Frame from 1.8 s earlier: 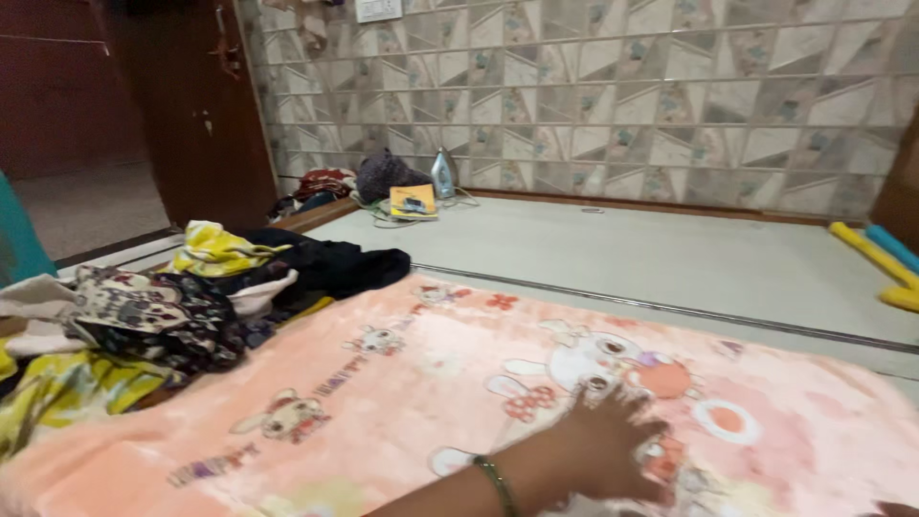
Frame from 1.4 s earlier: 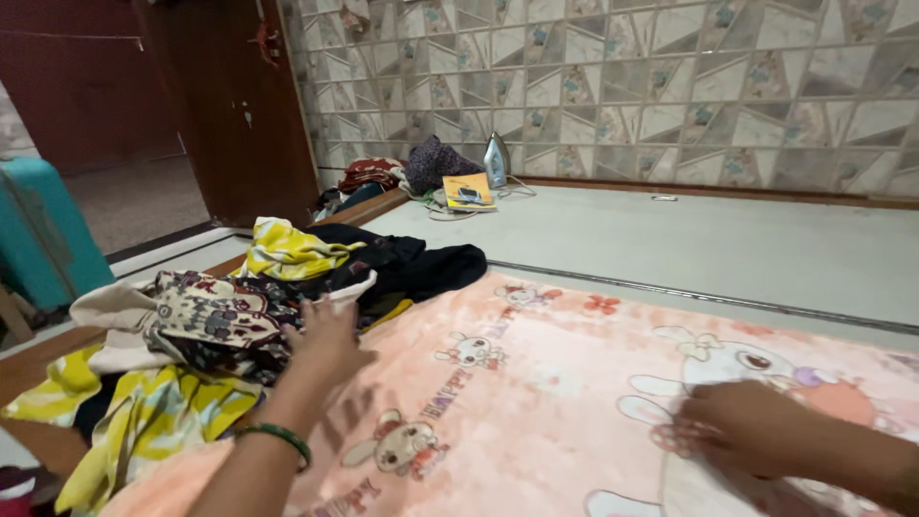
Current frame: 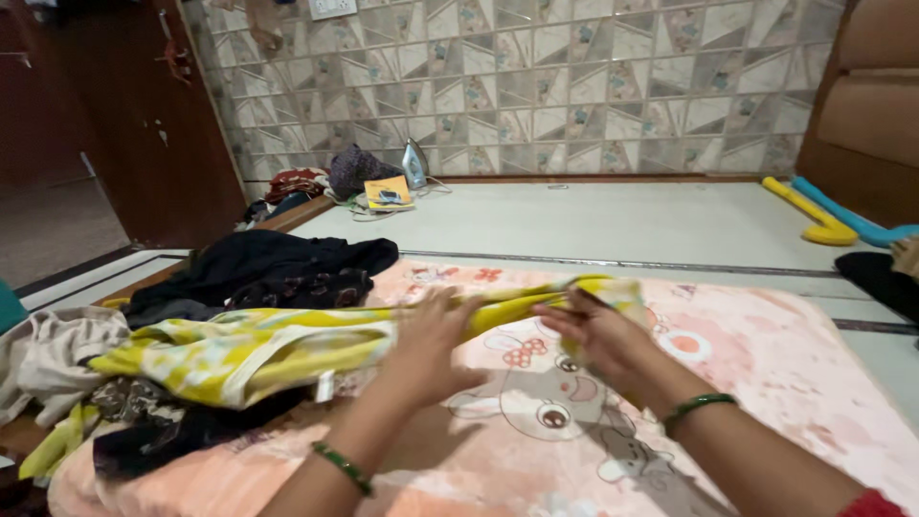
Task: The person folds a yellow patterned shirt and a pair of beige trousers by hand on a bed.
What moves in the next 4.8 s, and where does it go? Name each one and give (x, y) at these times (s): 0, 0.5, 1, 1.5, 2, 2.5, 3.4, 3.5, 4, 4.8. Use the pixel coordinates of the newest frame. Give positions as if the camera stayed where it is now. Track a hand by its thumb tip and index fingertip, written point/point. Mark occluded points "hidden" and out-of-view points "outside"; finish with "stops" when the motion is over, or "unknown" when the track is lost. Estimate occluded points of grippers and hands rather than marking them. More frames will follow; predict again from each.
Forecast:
yellow floral shirt: (316, 342) (428, 332) (509, 367) (533, 387) (534, 360) (611, 357) (590, 361) (567, 365) (563, 361) (564, 356)
beige trousers: (50, 359) (102, 380) (163, 363) (248, 339) (248, 339) hidden hidden hidden hidden hidden
left hand: (488, 375)/(479, 293) (211, 380)/(201, 324) unknown
right hand: (572, 290)/(555, 298) (732, 276)/(717, 280) (858, 302)/(840, 304) (661, 415)/(659, 376) (679, 380)/(657, 364) (743, 311)/(725, 314) (755, 328)/(730, 308) (747, 316)/(728, 315) (709, 389)/(707, 335) (675, 372)/(684, 372)

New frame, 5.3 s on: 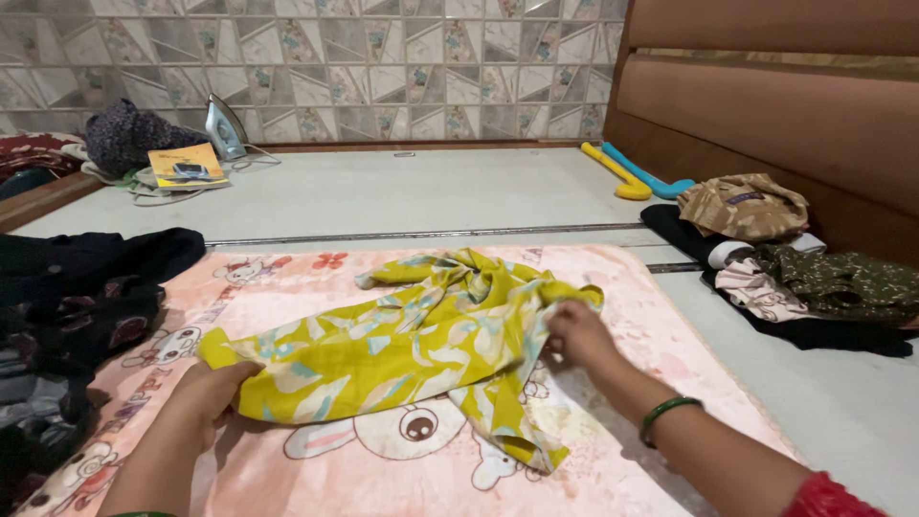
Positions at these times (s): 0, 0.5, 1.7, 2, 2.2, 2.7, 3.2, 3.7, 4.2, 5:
yellow floral shirt: (409, 348) (434, 346) (435, 315) (431, 362) (428, 356) (445, 388) (456, 388) (460, 377) (456, 378) (453, 381)
left hand: (257, 364)/(253, 376) (251, 356)/(246, 370) (196, 314)/(198, 302) (182, 432)/(170, 450) (168, 437)/(143, 449) (143, 483)/(128, 458) (498, 407)/(495, 349) (584, 440)/(548, 361) stops
right hand: (552, 321)/(550, 321) (585, 314)/(576, 336) (671, 338)/(662, 334) (683, 454)/(670, 367) (708, 442)/(666, 374) (766, 495)/(742, 476) (705, 370)/(703, 369) (663, 370)/(679, 370) (672, 377)/(677, 355) (713, 463)/(715, 434)

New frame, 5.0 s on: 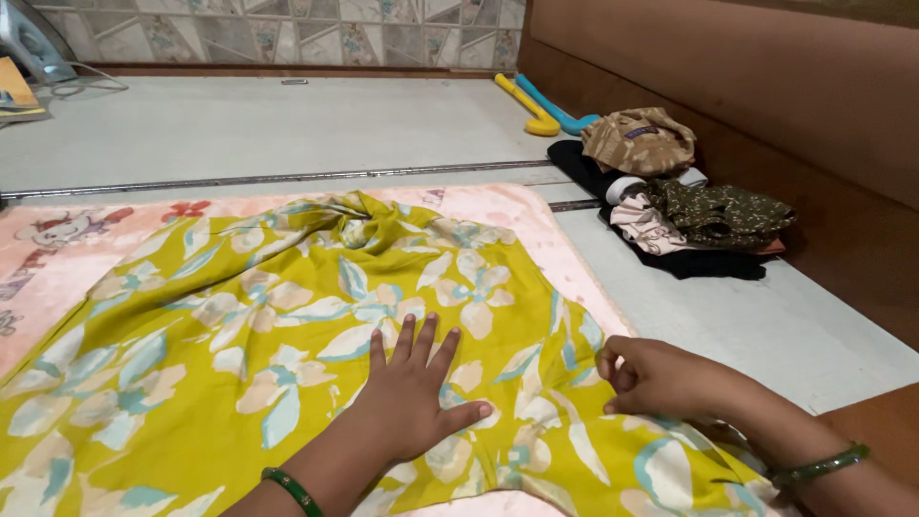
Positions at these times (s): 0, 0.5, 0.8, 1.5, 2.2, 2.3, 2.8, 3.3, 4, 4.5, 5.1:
yellow floral shirt: (337, 359) (335, 349) (343, 332) (357, 320) (351, 316) (352, 316) (355, 305) (356, 305) (368, 292) stops
left hand: (488, 412)/(449, 330) (489, 413)/(451, 331) (485, 413)/(448, 331) (318, 259)/(310, 247) (307, 263)/(293, 244) (308, 261)/(294, 242) (304, 261)/(288, 241) (295, 263)/(252, 243) stops
right hand: (609, 414)/(612, 384) (588, 389)/(577, 353) (517, 389)/(496, 321) (425, 211)/(434, 206) (403, 261)/(406, 259) (377, 260)/(386, 254) (430, 160)/(435, 148) (446, 177)/(452, 171) (500, 202)/(506, 191) (526, 225)/(530, 221) (534, 237)/(536, 235)

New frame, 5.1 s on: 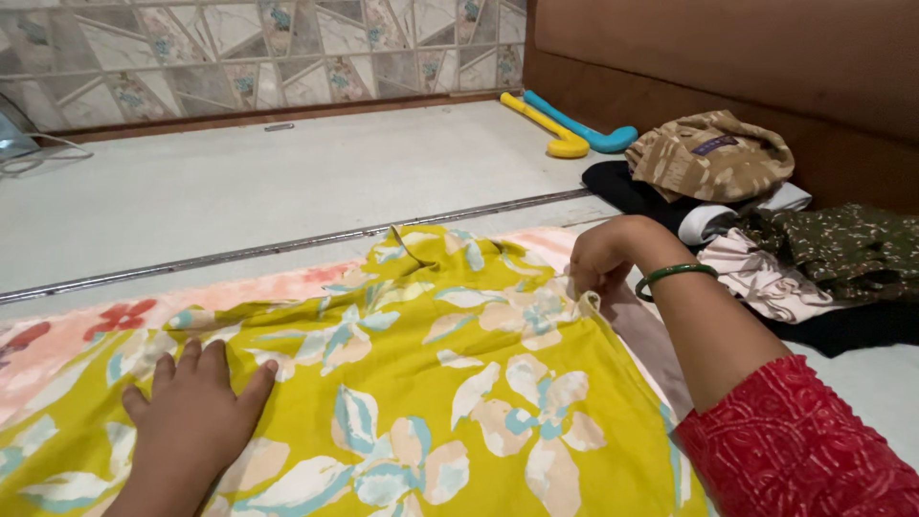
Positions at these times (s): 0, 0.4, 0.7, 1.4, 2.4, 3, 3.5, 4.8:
yellow floral shirt: (373, 395) (366, 393) (351, 387) (350, 397) (342, 404) (346, 397) (337, 414) (337, 414)
left hand: (268, 369)/(211, 342) (266, 369)/(209, 342) (264, 366)/(206, 339) (265, 364)/(207, 339) (263, 365)/(204, 339) (227, 367)/(167, 339) (317, 389)/(285, 333) (311, 388)/(284, 330)
right hand: (578, 295)/(578, 290) (533, 266)/(547, 259) (523, 255)/(528, 239) (410, 274)/(406, 266) (396, 256)/(384, 245) (412, 271)/(405, 263) (437, 399)/(416, 337) (491, 307)/(485, 273)

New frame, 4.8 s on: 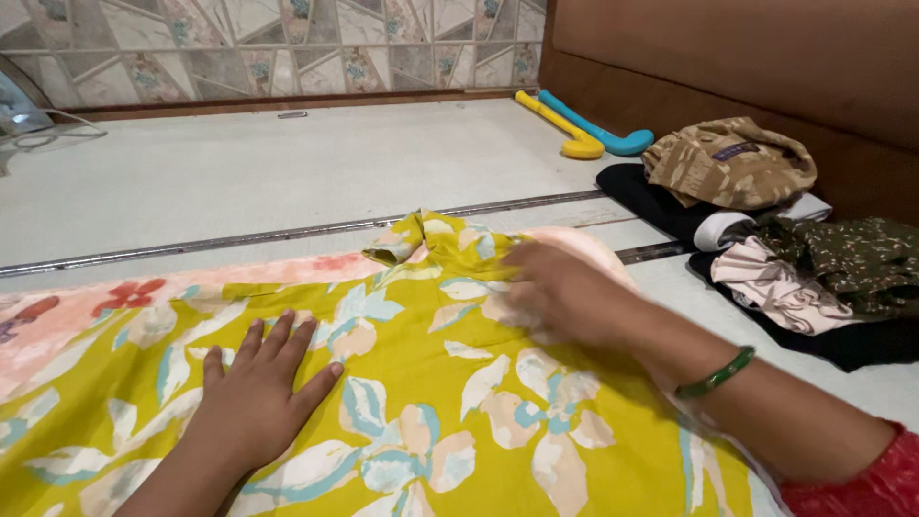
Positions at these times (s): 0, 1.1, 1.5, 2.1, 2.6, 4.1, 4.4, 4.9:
yellow floral shirt: (373, 395) (373, 395) (373, 395) (357, 407) stops
left hand: (332, 376)/(306, 317) (350, 368)/(314, 319) (221, 323)/(221, 312) (97, 361)/(92, 361) (67, 344)/(47, 316) (266, 361)/(262, 325) (141, 339)/(106, 311) (311, 392)/(299, 334)
right hand: (518, 301)/(511, 268) (353, 349)/(357, 292) (350, 374)/(359, 313) stops

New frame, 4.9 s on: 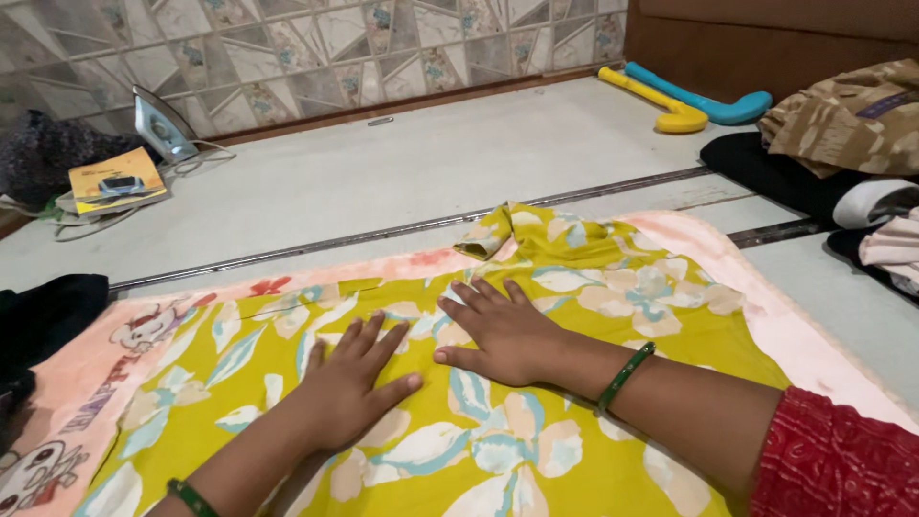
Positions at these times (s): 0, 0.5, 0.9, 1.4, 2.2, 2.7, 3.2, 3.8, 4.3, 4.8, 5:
yellow floral shirt: (452, 391) (452, 391) (452, 391) (452, 391) (452, 391) (452, 391) (430, 397) (431, 378) (434, 347) (429, 361) (425, 361)
left hand: (406, 375)/(393, 322) (187, 377)/(164, 346) (203, 369)/(178, 336) (359, 445)/(336, 378) outside outside outside outside (87, 458)/(83, 435) (63, 466)/(42, 476) (64, 463)/(36, 468)
right hand: (440, 359)/(445, 300) (440, 358)/(444, 298) (443, 358)/(445, 303) (541, 405)/(546, 338) outside/(680, 495) outside/(744, 471) outside outside (751, 325)/(739, 298) (745, 298)/(741, 289) (732, 294)/(738, 276)

